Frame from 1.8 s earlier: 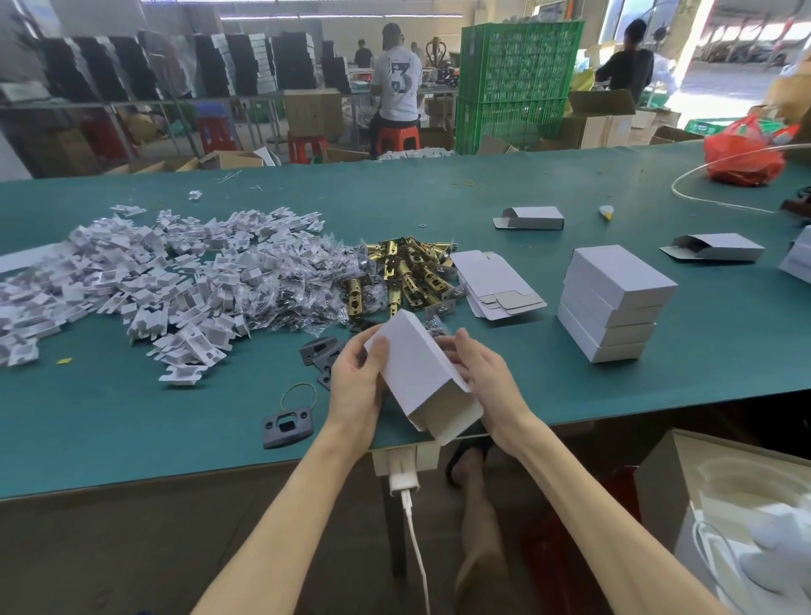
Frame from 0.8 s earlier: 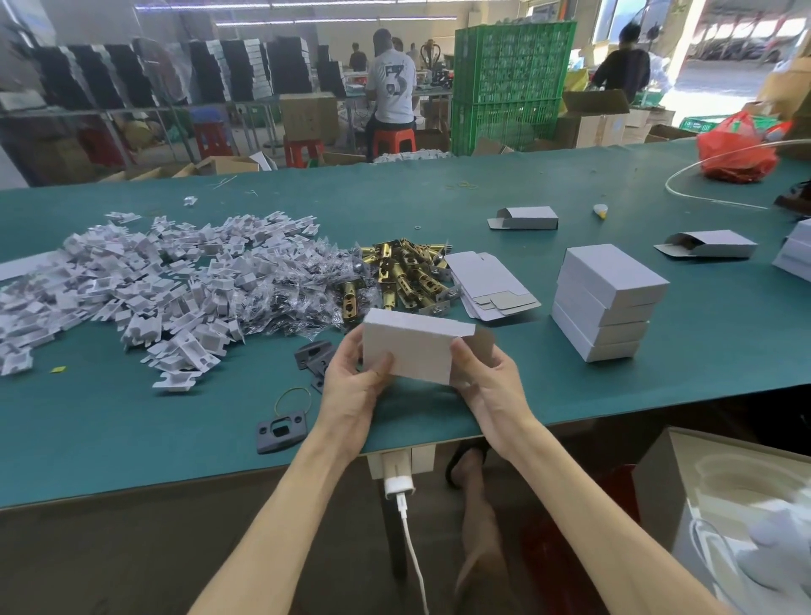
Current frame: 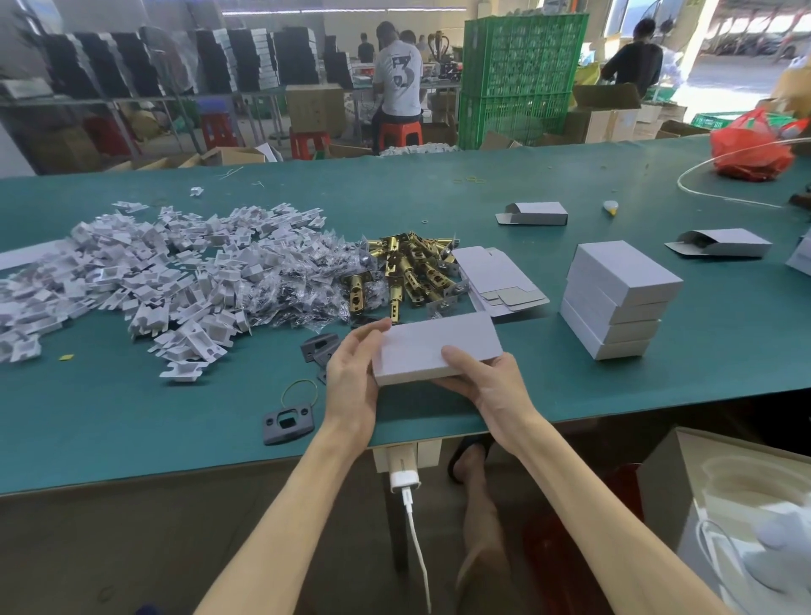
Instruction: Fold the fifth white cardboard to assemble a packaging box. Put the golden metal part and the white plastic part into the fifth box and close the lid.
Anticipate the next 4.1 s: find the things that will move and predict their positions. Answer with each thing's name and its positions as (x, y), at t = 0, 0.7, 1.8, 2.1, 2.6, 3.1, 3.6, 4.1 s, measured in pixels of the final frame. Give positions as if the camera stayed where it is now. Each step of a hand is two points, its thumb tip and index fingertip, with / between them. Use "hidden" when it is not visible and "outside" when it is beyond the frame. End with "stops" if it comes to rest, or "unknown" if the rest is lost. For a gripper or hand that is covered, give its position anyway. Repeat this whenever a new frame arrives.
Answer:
white cardboard box: (433, 347) (438, 344) (433, 345) (433, 344) (425, 332) (441, 349) (423, 329) (356, 325)
left hand: (379, 339)/(391, 327) (377, 337)/(389, 325) (373, 337)/(378, 319) (391, 338)/(384, 319) (381, 332)/(398, 329) (456, 371)/(438, 329) (431, 360)/(419, 335) (370, 325)/(369, 326)
right hand: (442, 348)/(445, 344) (450, 347)/(448, 337) (441, 352)/(439, 345) (439, 353)/(438, 342) (427, 368)/(447, 315) (456, 344)/(455, 330) (451, 342)/(441, 328) (425, 347)/(425, 329)

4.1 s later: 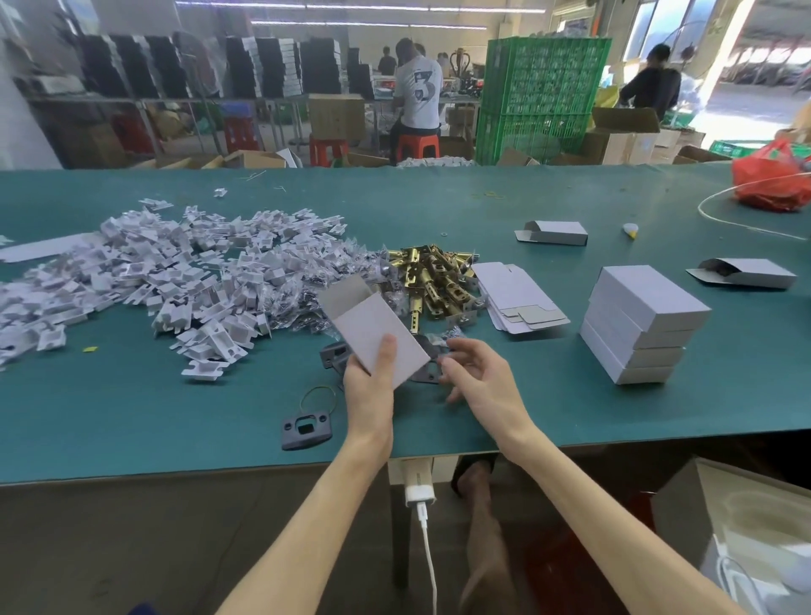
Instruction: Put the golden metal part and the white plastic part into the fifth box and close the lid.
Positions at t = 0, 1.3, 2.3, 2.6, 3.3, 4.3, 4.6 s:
white cardboard box: (379, 335) (425, 343) (433, 361) (434, 362) (401, 346) (414, 394) (410, 323)
golden metal latch: hidden (470, 249) (416, 276) hidden hidden hidden hidden
left hand: (394, 335)/(390, 337) (442, 362)/(423, 342) (451, 380)/(435, 360) (447, 372)/(434, 355) (402, 341)/(401, 342) (428, 362)/(417, 345) (407, 367)/(409, 359)
right hand: (446, 360)/(446, 343) (509, 231)/(502, 220) (440, 335)/(429, 325) (458, 329)/(433, 335) (449, 387)/(457, 360) (374, 308)/(361, 282) (337, 321)/(332, 317)

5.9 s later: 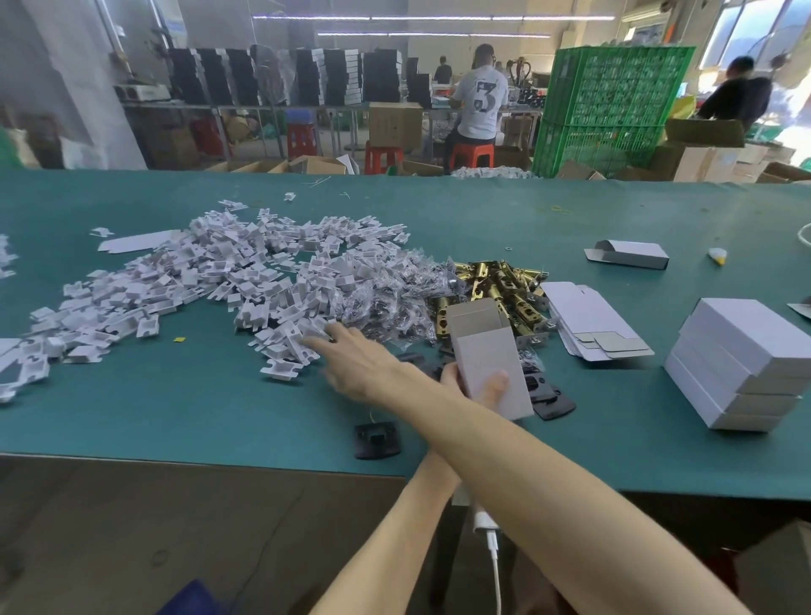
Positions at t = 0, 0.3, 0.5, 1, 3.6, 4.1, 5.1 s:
white cardboard box: (489, 361) (490, 360) (491, 359) (493, 357) (497, 370) (495, 370) (503, 373)
white plastic part: hidden (310, 338) (326, 330) (398, 273) hidden hidden hidden
small clear bag of screws: hidden hidden hidden hidden (381, 304) (448, 286) hidden
right hand: (331, 364)/(301, 332) (310, 365)/(307, 339) (346, 361)/(330, 329) (392, 291)/(394, 284) (395, 293)/(383, 293) (447, 269)/(460, 267) (545, 281)/(543, 278)

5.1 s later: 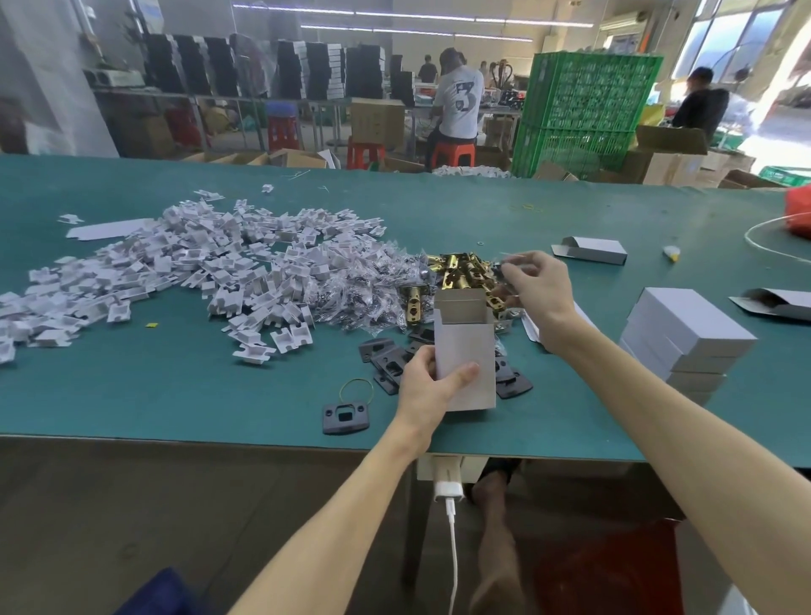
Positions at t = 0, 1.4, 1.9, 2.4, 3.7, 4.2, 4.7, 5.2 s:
black plastic plate: (345, 417) (345, 417) (332, 419) (400, 294) hidden hidden hidden hidden
small clear bag of screws: hidden hidden hidden hidden (497, 339) (501, 334) (489, 264) (469, 308)
right hand: (505, 270)/(504, 267) (350, 378)/(358, 355) (336, 419)/(347, 403) (416, 293)/(406, 288) (495, 290)/(500, 289) (503, 342)/(504, 328) (508, 269)/(504, 261) (487, 289)/(474, 299)

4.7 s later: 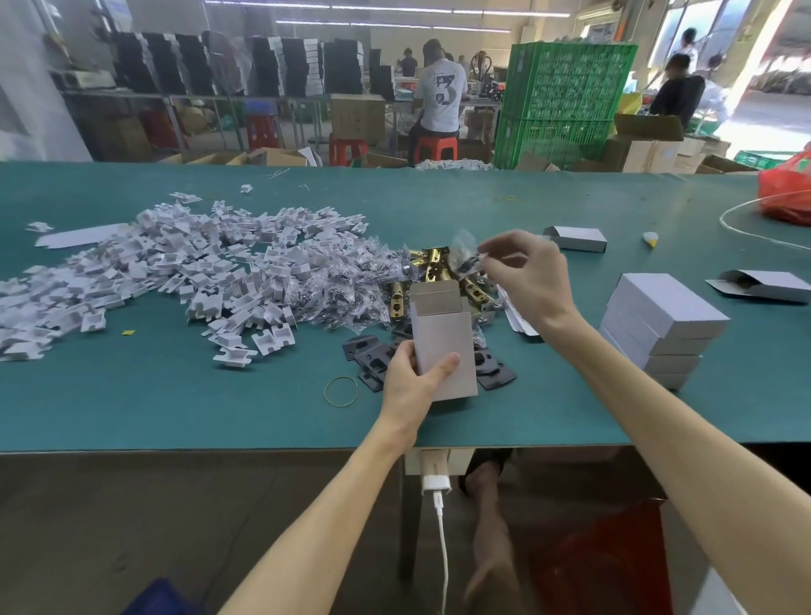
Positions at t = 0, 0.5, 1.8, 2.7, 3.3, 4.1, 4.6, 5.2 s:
white cardboard box: (444, 345) (444, 345) (446, 351) (461, 389) (464, 383) (481, 373) (478, 377) (475, 379)
small clear bag of screws: (465, 256) (448, 301) hidden hidden hidden hidden hidden hidden
left hand: (457, 354)/(434, 341) (457, 353)/(436, 342) (456, 349)/(421, 312) (438, 347)/(444, 331) (435, 338)/(431, 353) (448, 341)/(458, 327) (442, 339)/(453, 318) (438, 339)/(453, 327)
right hand: (486, 260)/(481, 252) (466, 282)/(454, 291) (455, 334)/(466, 310) (467, 349)/(478, 344) (469, 354)/(463, 339) (513, 335)/(493, 339) (500, 342)/(485, 349) (497, 345)/(482, 352)

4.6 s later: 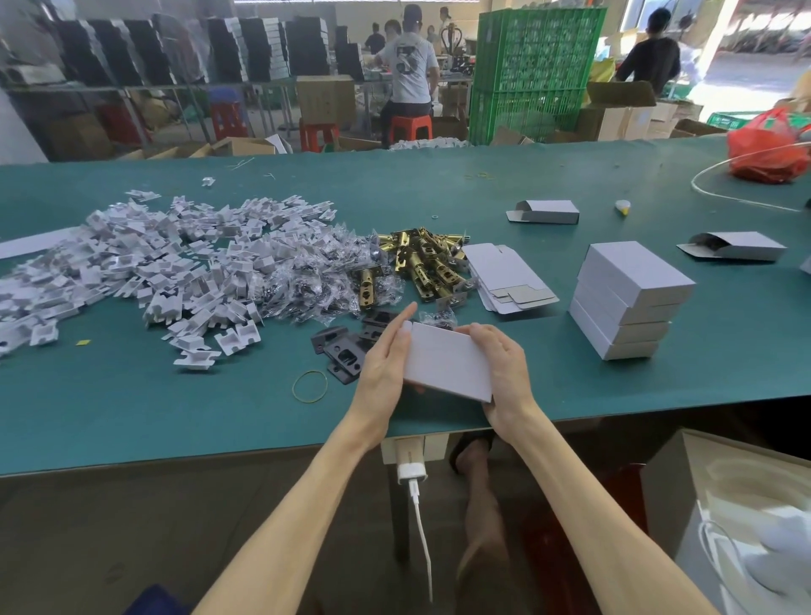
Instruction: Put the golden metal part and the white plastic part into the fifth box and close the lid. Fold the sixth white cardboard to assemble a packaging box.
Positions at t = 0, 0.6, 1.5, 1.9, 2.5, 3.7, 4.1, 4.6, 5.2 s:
white cardboard box: (447, 361) (445, 363) (447, 362) (448, 362) (442, 360) (565, 341) (573, 335) (583, 331) (591, 330)
left hand: (408, 325)/(419, 302) (404, 325)/(420, 312) (418, 330)/(424, 309) (415, 327)/(427, 303) (416, 333)/(421, 317) (408, 339)/(425, 334) (408, 343)/(427, 340) (410, 341)/(430, 340) (410, 342)/(432, 345)
right hand: (468, 324)/(454, 332) (465, 327)/(451, 335) (467, 326)/(453, 336) (468, 325)/(452, 335) (473, 317)/(460, 332) (503, 355)/(508, 315) (515, 347)/(516, 313) (518, 342)/(521, 317) (492, 296)/(511, 270)

